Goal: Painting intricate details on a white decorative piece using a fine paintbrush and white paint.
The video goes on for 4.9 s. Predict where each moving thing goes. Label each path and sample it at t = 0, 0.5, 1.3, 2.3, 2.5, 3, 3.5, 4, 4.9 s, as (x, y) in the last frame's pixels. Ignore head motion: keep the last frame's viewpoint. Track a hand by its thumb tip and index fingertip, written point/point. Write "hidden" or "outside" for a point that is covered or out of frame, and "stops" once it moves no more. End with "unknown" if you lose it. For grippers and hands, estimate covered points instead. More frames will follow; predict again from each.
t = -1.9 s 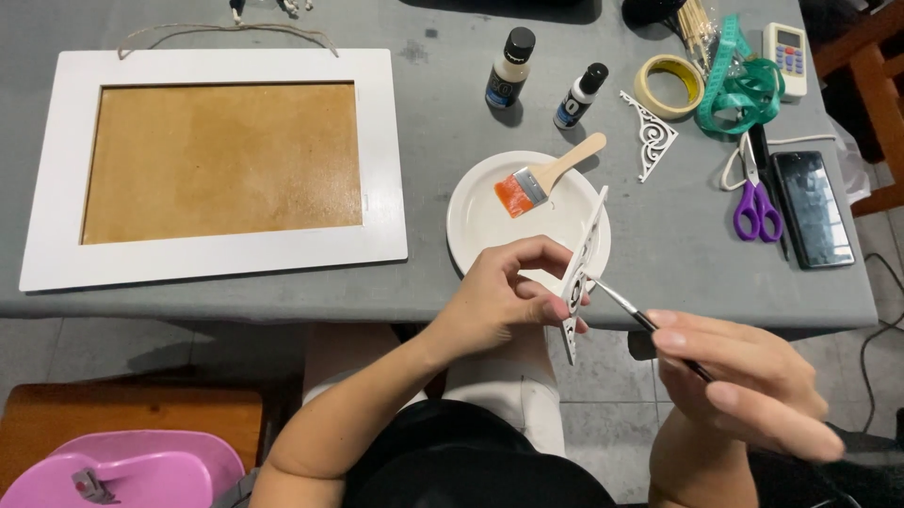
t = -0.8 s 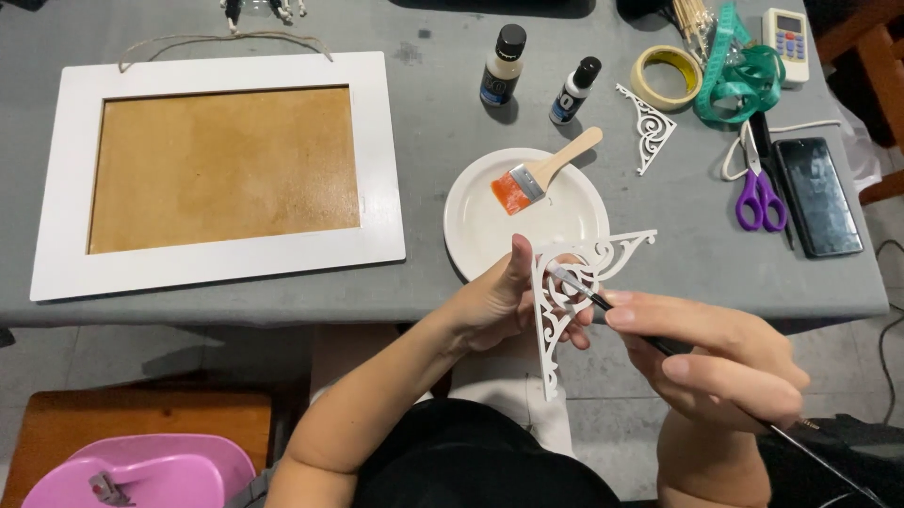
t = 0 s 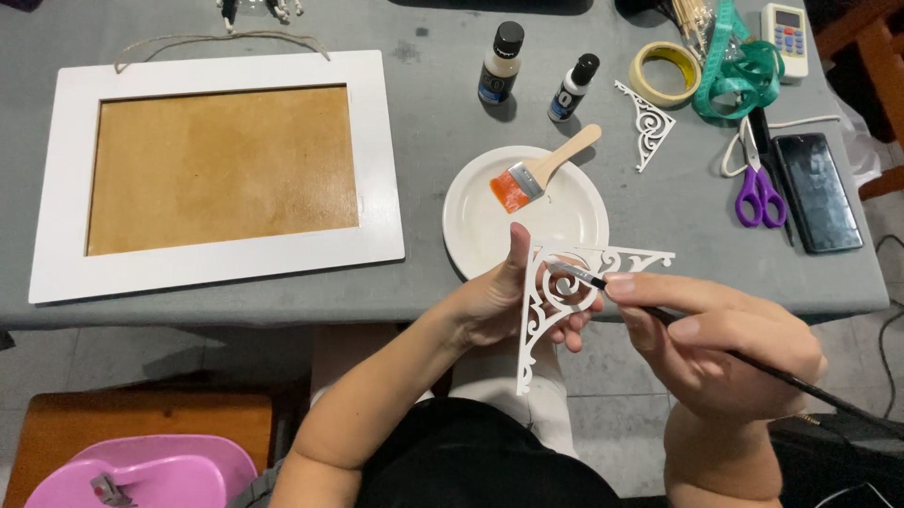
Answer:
fine black-handled paintbrush: (703, 337) (705, 329) (719, 317) (718, 280) (754, 287) (742, 294) (746, 307) (724, 276) (705, 388)
left hand: (512, 230)/(595, 299) (515, 219)/(606, 292) (520, 213)/(601, 298) (520, 223)/(613, 285) (517, 222)/(593, 307) (514, 224)/(594, 302) (519, 224)/(596, 306) (521, 223)/(611, 288) (529, 339)/(559, 257)
right hand: (639, 312)/(675, 330) (627, 306)/(662, 312) (635, 284)/(673, 310) (647, 267)/(716, 265) (687, 259)/(756, 261) (685, 266)/(747, 279) (690, 272)/(762, 292) (660, 267)/(727, 261) (719, 405)/(715, 387)

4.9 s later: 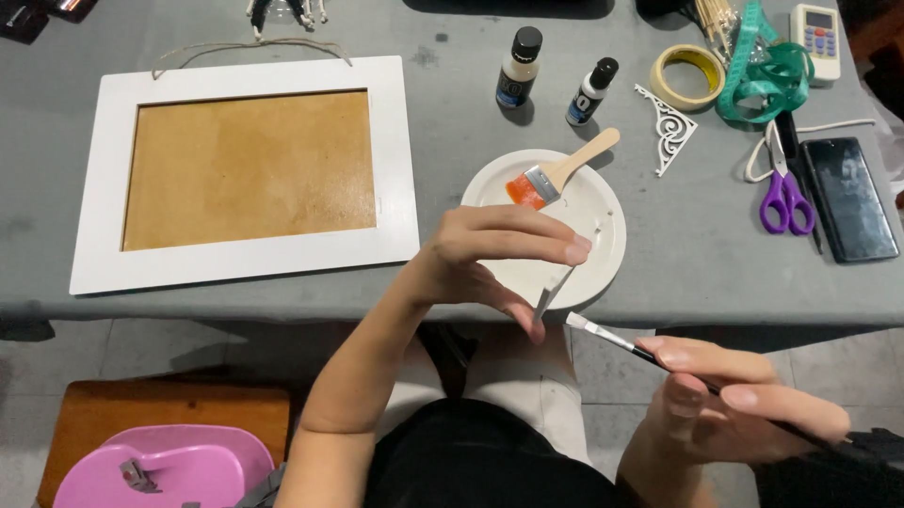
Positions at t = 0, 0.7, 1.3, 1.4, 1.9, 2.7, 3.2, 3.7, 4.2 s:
large white scrollwork corner bracket: (564, 275) (567, 297) (568, 280) (567, 281) (562, 277) (568, 291) (548, 308) stops
fine black-handled paintbrush: (720, 391) (705, 368) (704, 389) (708, 387) (721, 360) (731, 374) (719, 392) (704, 362) (721, 352)
left hand: (540, 336)/(572, 255) (546, 333)/(577, 279) (543, 335)/(575, 260) (543, 336)/(575, 260) (539, 338)/(572, 254) (541, 344)/(573, 280) (553, 317)/(540, 327) (545, 314)/(537, 329) (538, 320)/(542, 332)
right hand: (735, 409)/(731, 391) (655, 345)/(713, 363) (644, 354)/(700, 377) (645, 346)/(703, 372) (650, 325)/(683, 361) (669, 362)/(736, 383) (690, 382)/(749, 404) (666, 359)/(730, 371) (673, 341)/(740, 356)

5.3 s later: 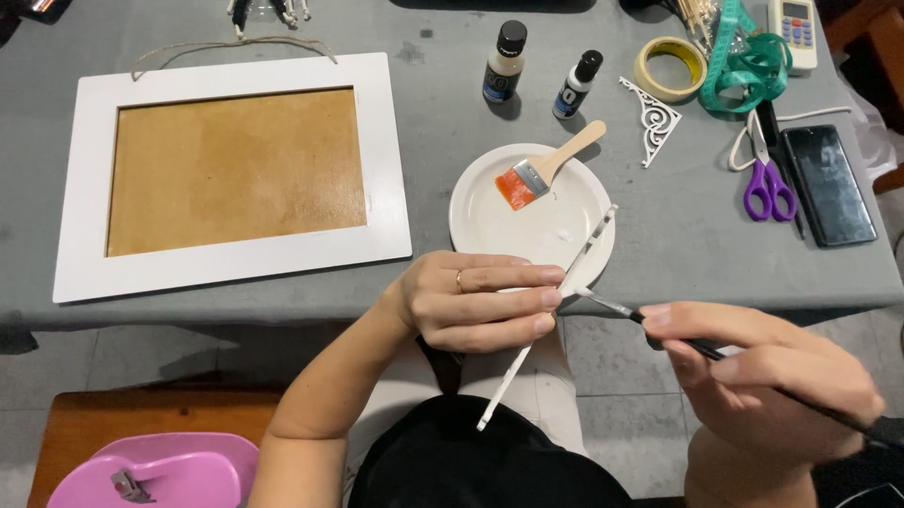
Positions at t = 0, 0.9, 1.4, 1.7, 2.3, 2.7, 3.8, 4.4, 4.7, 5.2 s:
large white scrollwork corner bracket: (554, 302) (557, 300) (545, 288) (555, 284) (557, 284) (559, 284) (556, 274) stops
fine black-handled paintbrush: (727, 361) (710, 358) (730, 365) (724, 354) (691, 368) (698, 362) (707, 349) (695, 347) (617, 356) (658, 363)
left hand: (540, 316)/(544, 320) (536, 314)/(552, 315) (547, 306)/(541, 298) (554, 307)/(548, 295) (562, 307)/(554, 279) (564, 307)/(559, 276) (567, 318)/(558, 250) (570, 317)/(563, 250) (569, 313)/(558, 246) (567, 318)/(556, 249)
right hand: (673, 341)/(727, 363) (646, 334)/(687, 369) (675, 343)/(749, 362) (665, 331)/(730, 346) (622, 331)/(688, 364) (630, 323)/(692, 348) (641, 301)/(688, 333) (626, 298)/(673, 330) (580, 297)/(601, 329) (609, 319)/(656, 358)

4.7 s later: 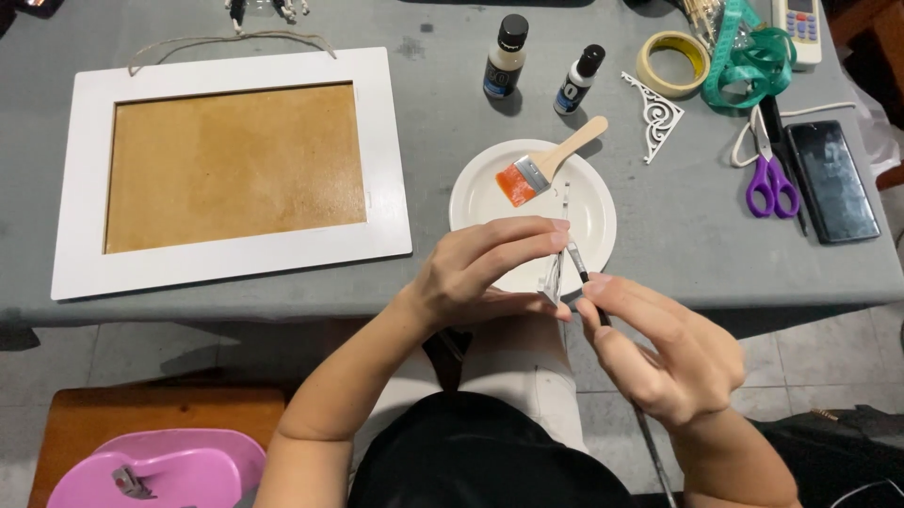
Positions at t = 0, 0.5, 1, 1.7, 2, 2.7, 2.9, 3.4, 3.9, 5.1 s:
large white scrollwork corner bracket: (557, 268) (554, 271) (552, 274) (548, 289) (541, 277) (526, 247) (502, 231) (485, 251) (497, 253) (521, 296)
fine black-handled paintbrush: (616, 353) (657, 359) (668, 356) (692, 364) (706, 354) (727, 274) (746, 258) (663, 226) (660, 238) (671, 370)
left hand: (568, 309)/(557, 242) (566, 315)/(554, 245) (566, 318)/(551, 248) (562, 319)/(553, 264) (559, 330)/(541, 251) (518, 323)/(526, 223) (495, 304)/(498, 200) (453, 322)/(501, 224) (468, 322)/(516, 229) (526, 352)/(525, 273)
right hand: (579, 293)/(599, 325) (608, 316)/(655, 355) (616, 323)/(661, 346) (636, 345)/(697, 365) (658, 339)/(722, 358) (688, 272)/(757, 263) (715, 252)/(787, 246) (625, 220)/(655, 222) (625, 227)/(651, 237) (648, 364)/(701, 374)

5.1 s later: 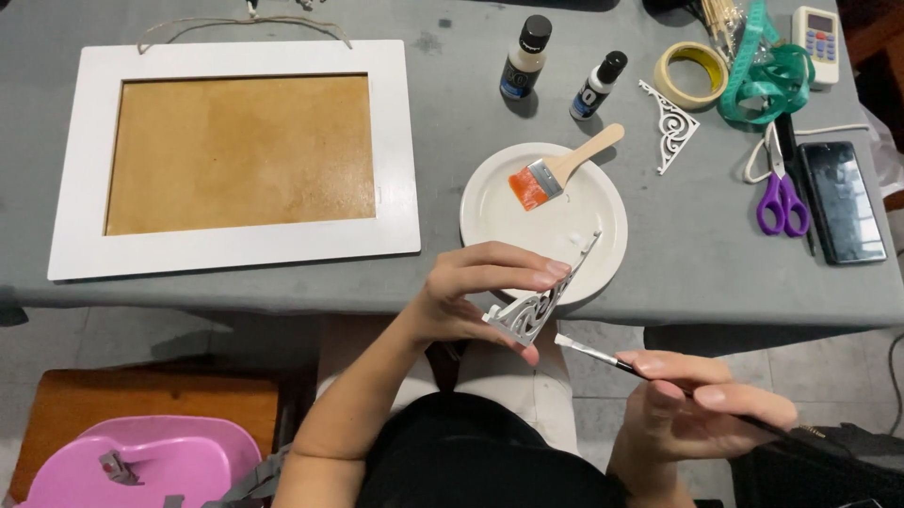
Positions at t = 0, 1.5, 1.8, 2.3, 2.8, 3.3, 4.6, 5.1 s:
large white scrollwork corner bracket: (537, 308) (542, 308) (543, 310) (539, 318) (523, 314) (542, 303) (572, 302) (576, 310)
fine black-handled paintbrush: (685, 391) (653, 412) (656, 411) (661, 428) (732, 449) (685, 458) (687, 231) (692, 228)
left hand: (538, 364)/(544, 285) (555, 347)/(555, 286) (556, 351)/(555, 287) (555, 354)/(550, 296) (524, 382)/(516, 295) (480, 339)/(577, 285) (522, 248)/(614, 318) (533, 257)/(616, 330)
right hand: (663, 384)/(714, 396) (608, 390)/(650, 412) (613, 399)/(656, 414) (614, 409)/(667, 432) (727, 431)/(777, 480) (701, 460)/(688, 452) (640, 242)/(685, 218) (647, 242)/(666, 216)

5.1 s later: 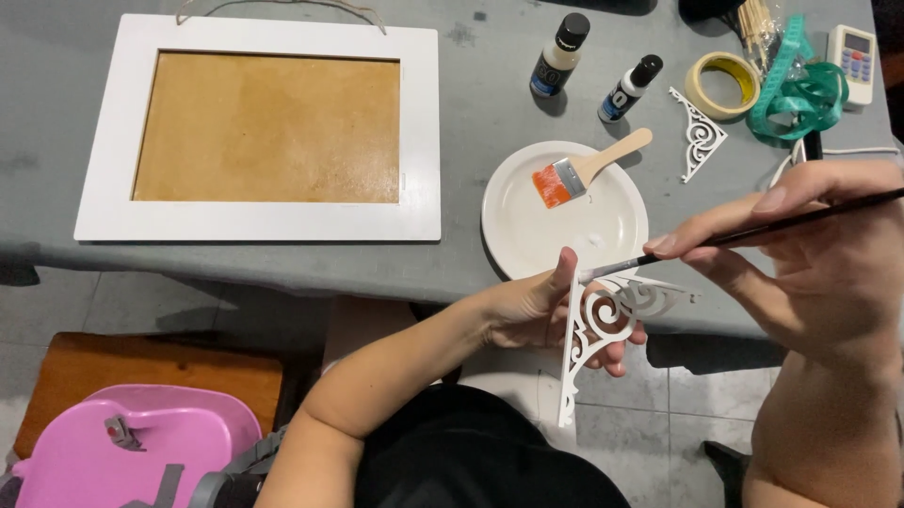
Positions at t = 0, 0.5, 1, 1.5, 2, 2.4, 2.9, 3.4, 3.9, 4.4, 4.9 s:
large white scrollwork corner bracket: (603, 312) (608, 320) (611, 310) (610, 301) (583, 311) (584, 315) (587, 299) (591, 302) (590, 299) (591, 299) (574, 296)
fine black-handled paintbrush: (734, 236) (737, 218) (725, 328) (699, 369) (749, 326) (745, 316) (752, 330) (729, 315) (740, 328) (739, 314) (793, 337)
left hand: (564, 255)/(641, 334) (576, 257)/(639, 351) (581, 253)/(644, 329) (581, 242)/(634, 321) (549, 245)/(606, 355) (552, 248)/(607, 355) (553, 238)/(622, 324) (559, 238)/(628, 323) (558, 237)/(620, 333) (561, 234)/(631, 323) (538, 240)/(604, 325)
right hand: (685, 247)/(708, 222) (692, 255)/(763, 191) (674, 325)/(665, 342) (682, 353)/(710, 386) (705, 322)/(774, 338) (674, 307)/(736, 353) (697, 314)/(681, 299) (662, 325)/(707, 342) (694, 302)/(715, 351) (677, 304)/(723, 346) (752, 329)/(814, 313)

